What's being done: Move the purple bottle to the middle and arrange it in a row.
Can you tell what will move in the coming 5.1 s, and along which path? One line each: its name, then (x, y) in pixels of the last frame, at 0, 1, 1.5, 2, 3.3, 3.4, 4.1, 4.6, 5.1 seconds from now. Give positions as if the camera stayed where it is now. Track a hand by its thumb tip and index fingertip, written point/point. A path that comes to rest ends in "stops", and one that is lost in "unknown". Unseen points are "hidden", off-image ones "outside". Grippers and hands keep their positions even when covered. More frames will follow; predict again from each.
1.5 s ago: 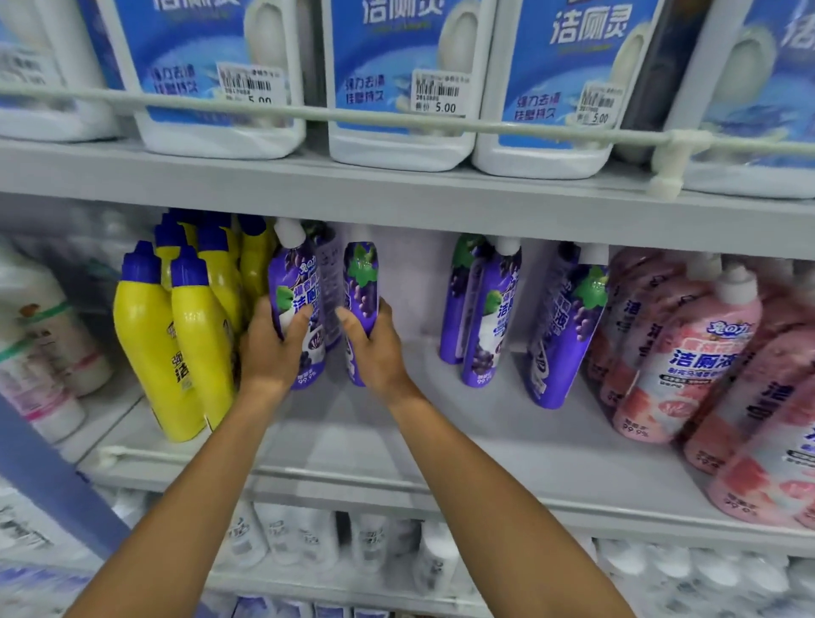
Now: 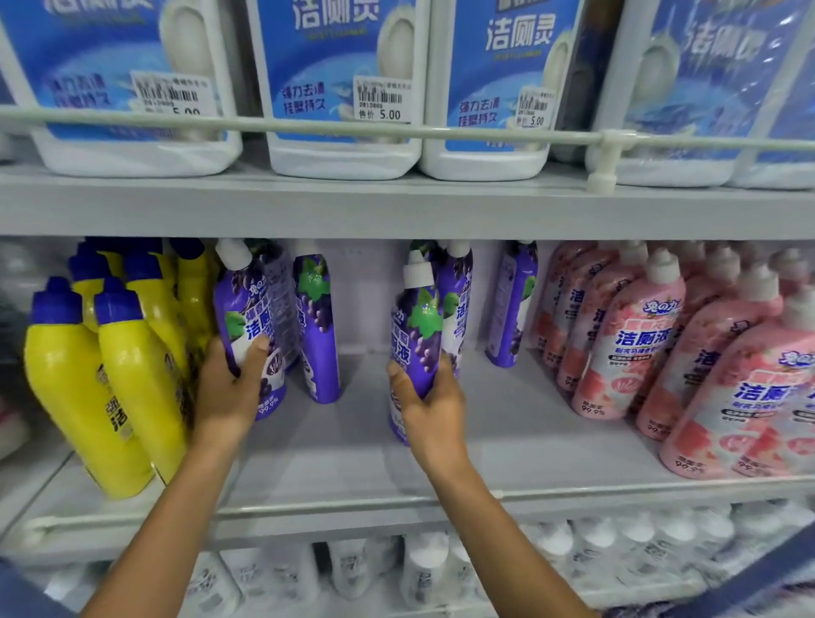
purple grape cleaner bottle: (427, 251) (427, 251) (427, 251) (427, 251) (427, 251) (427, 251) (428, 306) (433, 330) (431, 317)
purple grape cleaner bottle: (455, 303) (455, 303) (455, 303) (452, 309) (305, 358) stops
purple grape cleaner bottle: (415, 350) (308, 342) (307, 332) (278, 260) stops
purple grape cleaner bottle: (512, 306) (512, 306) (512, 306) (516, 305) (504, 344) (504, 344) (504, 343) (506, 340) (499, 327)
left hand: (262, 339)/(252, 331) (247, 332)/(257, 330) (365, 354)/(336, 332) (469, 321)/(436, 310) (315, 381)/(281, 356) (321, 370)/(267, 333) (447, 304)/(427, 310) (460, 362)/(420, 316) (464, 345)/(421, 313)
right hand: (394, 367)/(409, 355) (327, 343)/(332, 334) (539, 315)/(516, 310) (503, 291)/(512, 301) (495, 359)/(504, 358) (495, 360)/(505, 354) (495, 362)/(508, 343) (495, 371)/(500, 329) (472, 368)/(491, 343)

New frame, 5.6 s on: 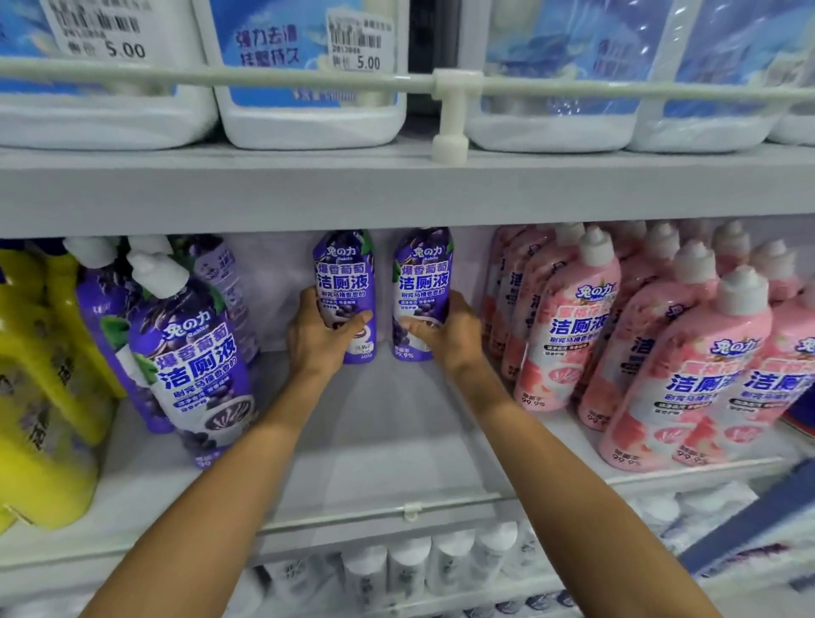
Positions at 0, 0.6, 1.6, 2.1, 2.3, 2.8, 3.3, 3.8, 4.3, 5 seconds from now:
purple grape cleaner bottle: (117, 334) (117, 334) (117, 334) (117, 334) (117, 334) (116, 337) (132, 413) (251, 395) (326, 341) (340, 316)
purple grape cleaner bottle: (345, 293) (346, 291) (344, 299) (297, 304) (297, 304) (297, 304) (297, 304) (297, 304) (297, 304) hidden
purple grape cleaner bottle: (192, 363) (192, 363) (192, 363) (192, 363) (192, 363) (191, 365) (252, 390) (364, 374) (409, 338) (410, 309)
purple grape cleaner bottle: (422, 292) (423, 290) (413, 297) (286, 335) (286, 335) (286, 335) (286, 335) (286, 335) (286, 335) hidden
left hand: (374, 314)/(331, 300) (364, 314)/(321, 301) (340, 301)/(323, 311) (230, 398)/(234, 378) (72, 397)/(79, 370) (136, 335)/(126, 318) (148, 408)/(153, 372) (249, 387)/(252, 364) (303, 336)/(307, 324) (334, 336)/(320, 299)
right hand: (404, 326)/(428, 303) (383, 323)/(413, 300) (408, 297)/(412, 304) (372, 342)/(371, 341) (287, 341)/(303, 331) (99, 358)/(184, 332) (186, 389)/(249, 361) (329, 386)/(366, 351) (400, 358)/(426, 326) (404, 318)/(421, 296)

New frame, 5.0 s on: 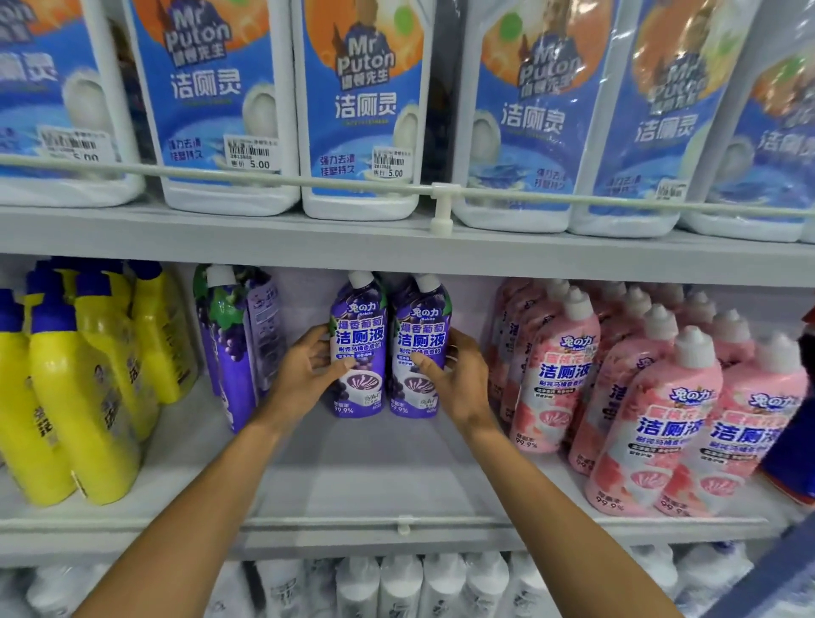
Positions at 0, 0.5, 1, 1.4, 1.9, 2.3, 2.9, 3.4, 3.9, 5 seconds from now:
purple grape cleaner bottle: (264, 329) (264, 329) (264, 329) (264, 329) (264, 329) (264, 329) (264, 329) (264, 329) (251, 333) (287, 368)
purple grape cleaner bottle: (419, 347) (424, 344) (428, 340) (429, 338) (425, 339) (392, 293) stops
purple grape cleaner bottle: (230, 350) (230, 350) (230, 350) (230, 350) (230, 350) (230, 350) (230, 350) (258, 364) (363, 380) (383, 377)
left hand: (352, 364)/(344, 332) (362, 349)/(346, 314) (374, 352)/(362, 324) (370, 373)/(353, 334) (367, 365)/(353, 337) (298, 363)/(291, 344) (183, 396)/(180, 369) (194, 357)/(192, 332) (255, 302)/(242, 284) (309, 371)/(283, 360)
right hand: (413, 354)/(430, 337) (420, 339)/(455, 314) (400, 351)/(419, 330) (401, 353)/(421, 336) (401, 354)/(417, 337) (441, 348)/(442, 352) (252, 309)/(281, 307) (232, 356)/(260, 361) (347, 382)/(362, 374) (369, 385)/(386, 379)

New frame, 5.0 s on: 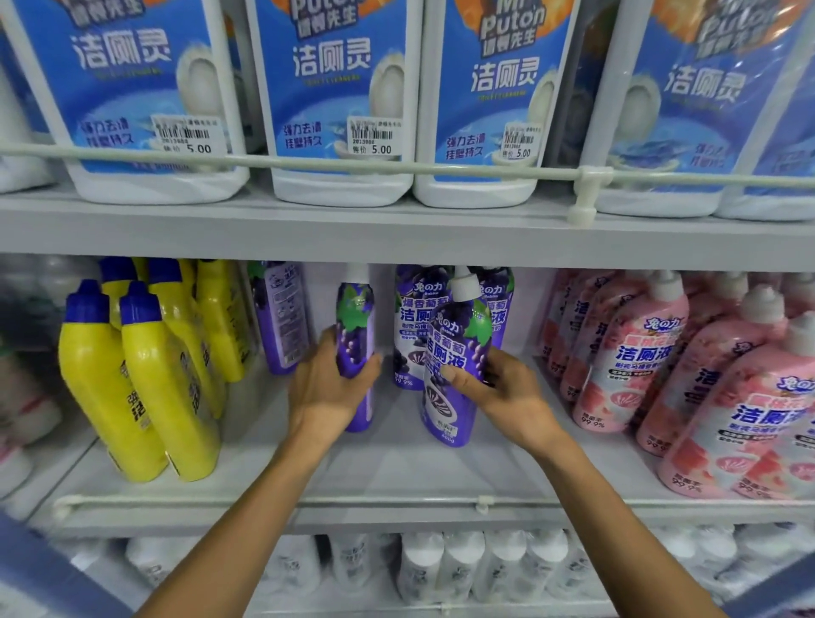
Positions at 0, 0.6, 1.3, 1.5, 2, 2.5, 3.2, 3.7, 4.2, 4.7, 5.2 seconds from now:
purple grape cleaner bottle: (355, 350) (387, 354) (415, 346) (421, 340) (425, 337) (430, 337) (430, 275) stops
purple grape cleaner bottle: (456, 361) (478, 361) (486, 344) stops
purple grape cleaner bottle: (280, 315) (280, 315) (280, 315) (280, 315) (280, 315) (280, 315) (285, 310) (299, 327) (375, 359) (408, 357) (420, 360)
left hand: (379, 354)/(350, 343) (406, 387)/(395, 349) (450, 383)/(391, 354) (464, 370)/(395, 352) (437, 377)/(403, 352) (436, 369)/(406, 340) (299, 265)/(261, 254) (315, 325)/(291, 329) (405, 380)/(355, 364) (439, 384)/(399, 360) (438, 402)/(399, 362)
right hand: (447, 371)/(456, 362) (468, 392)/(477, 366) (482, 384)/(499, 347) (479, 379)/(497, 342) (487, 372)/(494, 346) (489, 371)/(494, 343) (488, 370)/(496, 341) (489, 374)/(493, 347) (491, 373)/(499, 345) stops

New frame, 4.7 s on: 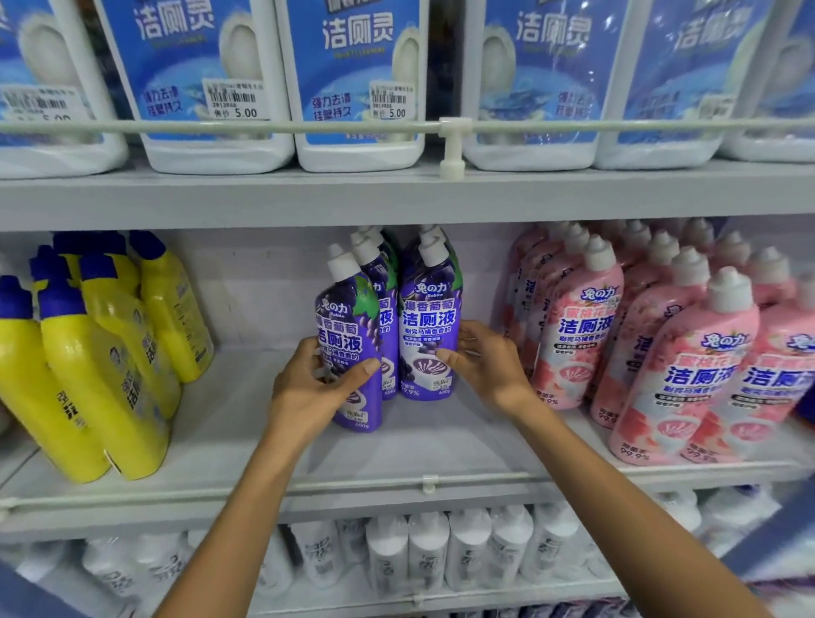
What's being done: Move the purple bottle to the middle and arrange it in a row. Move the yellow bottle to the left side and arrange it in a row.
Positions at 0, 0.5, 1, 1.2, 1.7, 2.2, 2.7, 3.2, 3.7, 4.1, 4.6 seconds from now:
purple grape cleaner bottle: (350, 342) (366, 345) stops
left hand: (376, 365)/(343, 346) (382, 385)/(347, 349) (334, 309)/(324, 300) (312, 249)/(328, 264) (334, 254)/(369, 265) (399, 345)/(345, 289) (394, 365)/(346, 315) (336, 364)/(324, 340) (229, 407)/(221, 375) outside (52, 392)/(42, 383)
right hand: (438, 355)/(450, 330) (442, 350)/(446, 333) (470, 290)/(463, 305) (483, 232)/(471, 245) (465, 236)/(429, 253) (448, 268)/(449, 262) (419, 324)/(443, 306) (435, 347)/(434, 351) (375, 376)/(371, 357) (203, 363)/(208, 352) (10, 382)/(71, 338)

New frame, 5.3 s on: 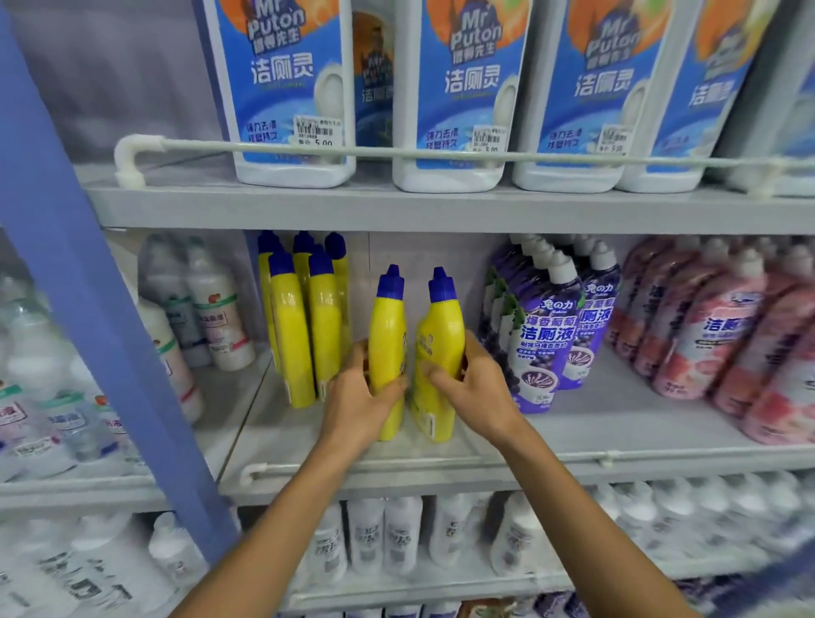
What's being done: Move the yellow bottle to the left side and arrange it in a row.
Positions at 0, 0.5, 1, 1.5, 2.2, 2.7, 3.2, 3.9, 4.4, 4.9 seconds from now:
yellow bottle with blue cap: (387, 354) (379, 314) (384, 309) (391, 307) (387, 308) (387, 307) (385, 302) stops
yellow bottle with blue cap: (438, 357) (442, 322) (441, 309) (444, 308) (434, 312) (440, 309) (440, 302) stops
left hand: (408, 376)/(385, 347) (394, 334)/(364, 314) (406, 323)/(366, 305) (408, 320)/(382, 281) (391, 313)/(369, 285) (391, 310)/(365, 282) (380, 308)/(358, 279) (395, 302)/(373, 292) (391, 296)/(365, 284) (364, 345)/(344, 328)
right hand: (425, 366)/(435, 335) (437, 334)/(455, 308) (440, 316)/(451, 307) (435, 312)/(454, 309) (413, 319)/(435, 296) (423, 318)/(448, 301) (420, 301)/(446, 297) (426, 304)/(443, 299) (440, 296)/(440, 300) (435, 328)/(441, 327)

